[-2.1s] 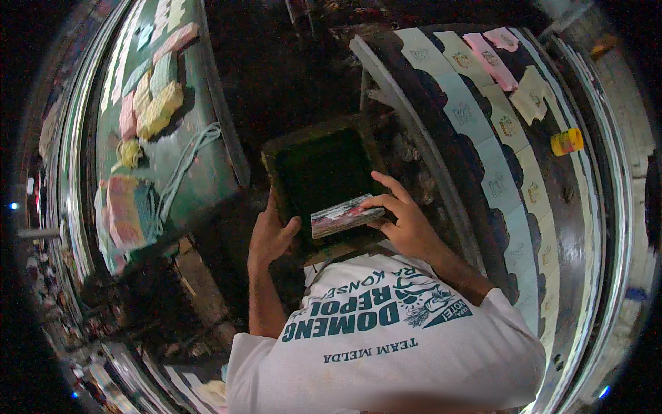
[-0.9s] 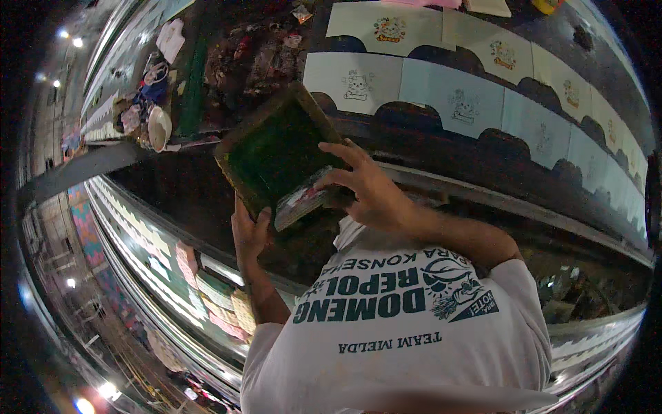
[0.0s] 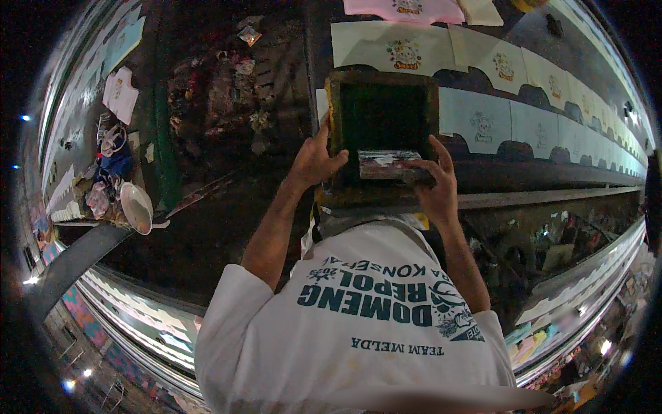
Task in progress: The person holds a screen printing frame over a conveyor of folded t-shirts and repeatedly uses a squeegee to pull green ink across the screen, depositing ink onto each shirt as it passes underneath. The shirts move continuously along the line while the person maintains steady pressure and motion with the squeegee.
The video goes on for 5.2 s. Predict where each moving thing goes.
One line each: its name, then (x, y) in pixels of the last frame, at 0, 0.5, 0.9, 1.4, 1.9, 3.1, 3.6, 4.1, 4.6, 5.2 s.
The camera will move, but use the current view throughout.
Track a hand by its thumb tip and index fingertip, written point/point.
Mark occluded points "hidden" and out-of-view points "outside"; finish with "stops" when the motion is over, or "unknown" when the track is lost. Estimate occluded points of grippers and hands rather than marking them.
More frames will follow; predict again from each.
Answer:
wooden screen printing frame with green ink: (382, 132) (385, 131) (387, 134) (386, 133) (385, 135) (387, 130) (387, 130) (385, 127) (376, 123) (464, 127)
ink-stained squeegee: (390, 166) (392, 168) (391, 168) (386, 142) (374, 117) (394, 156) (386, 111) (387, 155) (381, 161) (469, 162)
left hand: (344, 154)/(327, 109) (348, 156)/(334, 118) (349, 156)/(333, 115) (352, 152)/(334, 114) (345, 137)/(329, 108) (346, 133)/(335, 112) (346, 134)/(336, 111) (347, 130)/(332, 113) (338, 140)/(316, 111) (430, 141)/(417, 109)
right hand: (410, 182)/(410, 163) (409, 184)/(409, 165) (413, 183)/(395, 163) (416, 154)/(397, 136) (399, 119)/(376, 107) (414, 168)/(400, 147) (407, 122)/(394, 107) (408, 166)/(393, 147) (399, 176)/(385, 155) (478, 178)/(475, 157)

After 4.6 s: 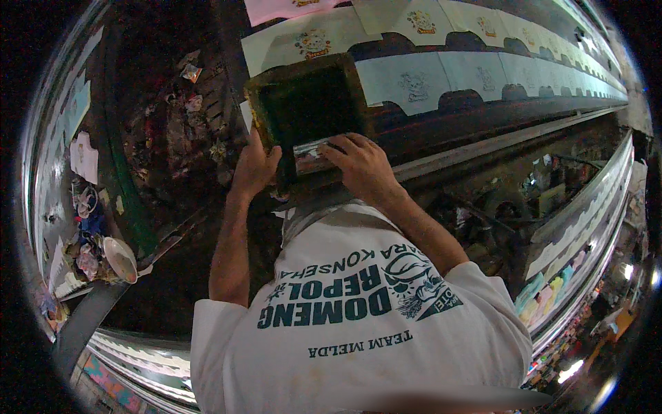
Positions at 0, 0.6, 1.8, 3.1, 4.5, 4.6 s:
wooden screen printing frame with green ink: (309, 119) (402, 95) (400, 103) (406, 95) (460, 89) (459, 89)
ink-stained squeegee: (322, 155) (417, 128) (393, 68) (421, 126) (481, 108) (480, 108)
left hand: (278, 147)/(252, 126) (370, 120)/(349, 93) (370, 122)/(347, 90) (377, 117)/(352, 94) (446, 101)/(425, 82) (446, 99)/(425, 82)
right hand: (345, 165)/(324, 147) (433, 142)/(422, 120) (412, 79)/(397, 67) (440, 139)/(427, 120) (495, 125)/(486, 106) (494, 123)/(484, 105)

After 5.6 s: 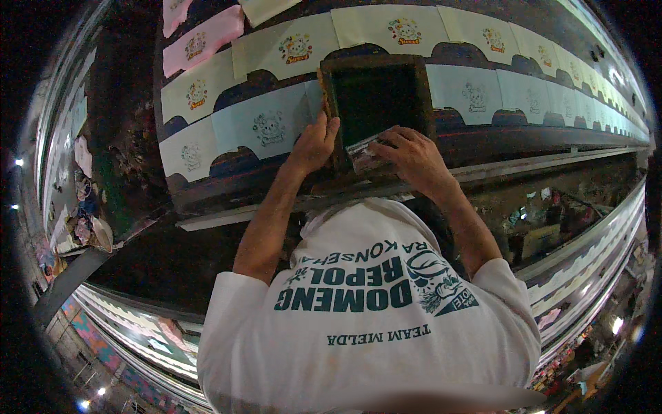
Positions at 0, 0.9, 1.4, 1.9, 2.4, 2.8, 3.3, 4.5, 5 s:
wooden screen printing frame with green ink: (378, 114) (378, 112) (423, 106) (462, 105) (453, 103) (452, 102) (455, 103) (467, 103) (522, 106)
ink-stained squeegee: (372, 151) (389, 149) (434, 143) (472, 139) (468, 131) (463, 113) (467, 127) (477, 136) (531, 134)
left hand: (334, 119)/(324, 107) (349, 131)/(324, 102) (390, 128)/(372, 101) (434, 121)/(417, 90) (431, 117)/(412, 92) (431, 112)/(409, 88) (431, 114)/(409, 88) (437, 123)/(418, 90) (502, 118)/(488, 96)
right hand: (401, 154)/(375, 145) (412, 163)/(394, 143) (449, 163)/(441, 136) (484, 157)/(478, 132) (480, 151)/(474, 129) (479, 124)/(466, 113) (480, 140)/(469, 122) (490, 151)/(483, 130) (538, 147)/(535, 129)

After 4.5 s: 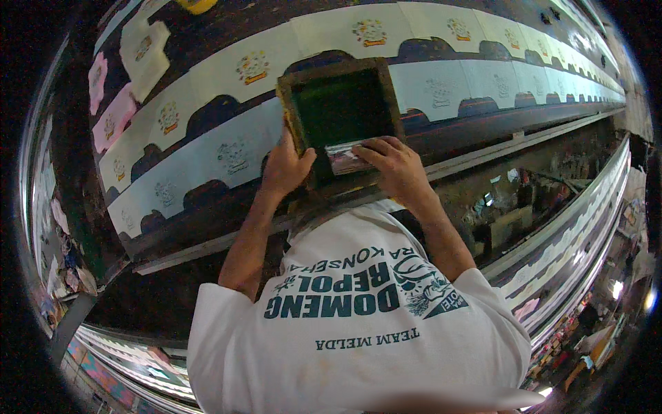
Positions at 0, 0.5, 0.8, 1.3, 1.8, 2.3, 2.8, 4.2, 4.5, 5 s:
wooden screen printing frame with green ink: (341, 120) (427, 101) (425, 98) (411, 102) (416, 101) (427, 106) (429, 98) (476, 92) (477, 93) (483, 92)
ink-stained squeegee: (354, 156) (440, 133) (442, 132) (431, 117) (428, 123) (427, 74) (443, 131) (497, 118) (491, 84) (495, 119)
left hand: (312, 150)/(289, 119) (399, 121)/(381, 99) (393, 123)/(373, 97) (390, 123)/(367, 94) (395, 122)/(368, 92) (404, 123)/(374, 88) (402, 122)/(376, 89) (465, 107)/(447, 83) (465, 107)/(446, 81) (468, 93)/(451, 82)
right hand: (375, 169)/(358, 149) (454, 146)/(445, 125) (454, 144)/(445, 124) (449, 125)/(435, 111) (444, 131)/(429, 119) (445, 79)/(431, 69) (462, 144)/(447, 125) (507, 133)/(500, 115) (500, 89)/(492, 80) (507, 124)/(496, 113)

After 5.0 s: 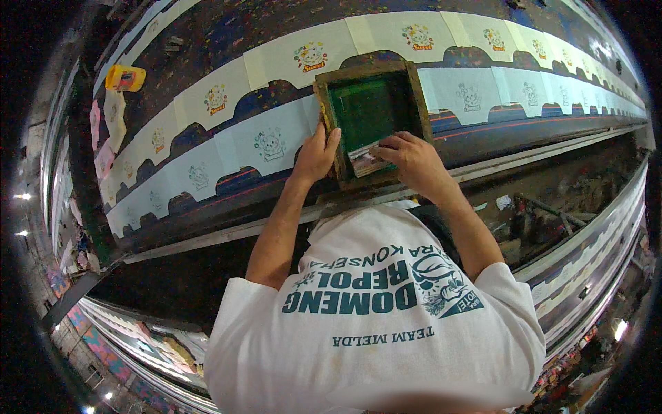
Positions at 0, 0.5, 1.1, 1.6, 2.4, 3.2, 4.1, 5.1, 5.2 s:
wooden screen printing frame with green ink: (373, 121) (376, 124) (374, 121) (440, 107) (460, 108) (447, 107) (458, 110) (520, 99) (519, 99)
ink-stained squeegee: (373, 157) (373, 92) (383, 152) (451, 135) (472, 136) (453, 120) (471, 114) (532, 124) (532, 124)
left hand: (337, 129)/(330, 116) (340, 129)/(326, 110) (345, 143)/(325, 112) (412, 125)/(395, 99) (431, 123)/(416, 101) (421, 107)/(409, 102) (432, 109)/(414, 108) (499, 111)/(488, 87) (498, 110)/(488, 87)
right hand: (398, 161)/(373, 150) (393, 96)/(375, 85) (403, 165)/(384, 145) (469, 148)/(457, 128) (486, 148)/(476, 129) (469, 122)/(455, 115) (488, 123)/(475, 108) (540, 136)/(537, 119) (539, 136)/(535, 118)

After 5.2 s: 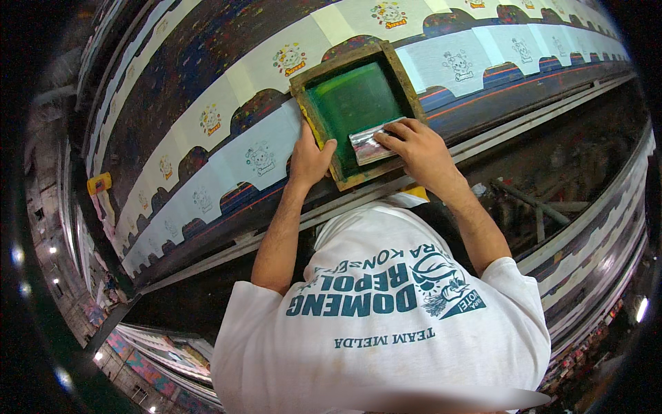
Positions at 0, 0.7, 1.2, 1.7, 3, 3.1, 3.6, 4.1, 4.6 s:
wooden screen printing frame with green ink: (358, 113) (355, 113) (357, 114) (361, 114) (416, 87) (438, 77) (447, 76) stops
ink-stained squeegee: (376, 144) (365, 149) (356, 117) (354, 86) (437, 115) (459, 104) (471, 105) (468, 104) (454, 83)
left hand: (331, 139)/(315, 115) (328, 142)/(312, 117) (330, 140)/(313, 114) (332, 136)/(314, 111) (384, 116)/(362, 90) (411, 103)/(388, 76) (419, 102)/(395, 72) (418, 103)/(396, 75) (421, 99)/(395, 66)
right hand: (402, 153)/(378, 134) (390, 152)/(370, 139) (378, 119)/(358, 110) (372, 87)/(353, 79) (456, 124)/(438, 106) (479, 116)/(464, 97) (485, 116)/(472, 98) (485, 109)/(469, 96) (473, 90)/(455, 77)

